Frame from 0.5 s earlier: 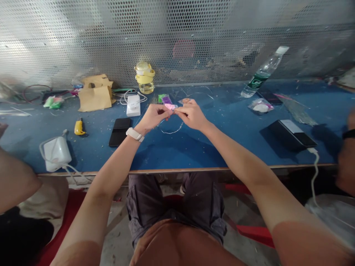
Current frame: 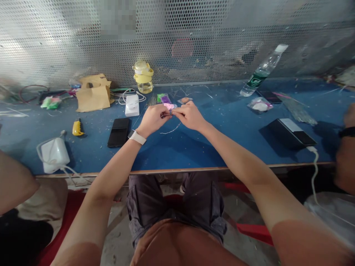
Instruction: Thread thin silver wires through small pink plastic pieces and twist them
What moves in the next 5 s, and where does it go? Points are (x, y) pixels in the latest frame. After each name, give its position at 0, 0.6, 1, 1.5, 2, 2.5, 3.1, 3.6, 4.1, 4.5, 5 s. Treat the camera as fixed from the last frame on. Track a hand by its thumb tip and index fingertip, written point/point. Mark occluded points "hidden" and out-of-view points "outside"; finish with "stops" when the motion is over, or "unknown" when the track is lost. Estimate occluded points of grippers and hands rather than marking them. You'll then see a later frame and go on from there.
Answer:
left hand: (169, 116)/(167, 118) (169, 118)/(169, 118) (167, 118)/(169, 118) (169, 118)/(169, 122) (173, 119)/(167, 125) (173, 119)/(168, 125) (171, 115)/(168, 119) (173, 115)/(173, 114) (176, 115)/(172, 115) (173, 115)/(170, 116) (171, 116)/(170, 117)
right hand: (172, 112)/(171, 119) (172, 115)/(175, 122) (170, 115)/(170, 119) (173, 118)/(172, 121) (173, 120)/(173, 123) (173, 120)/(173, 123) (173, 113)/(171, 117) stops

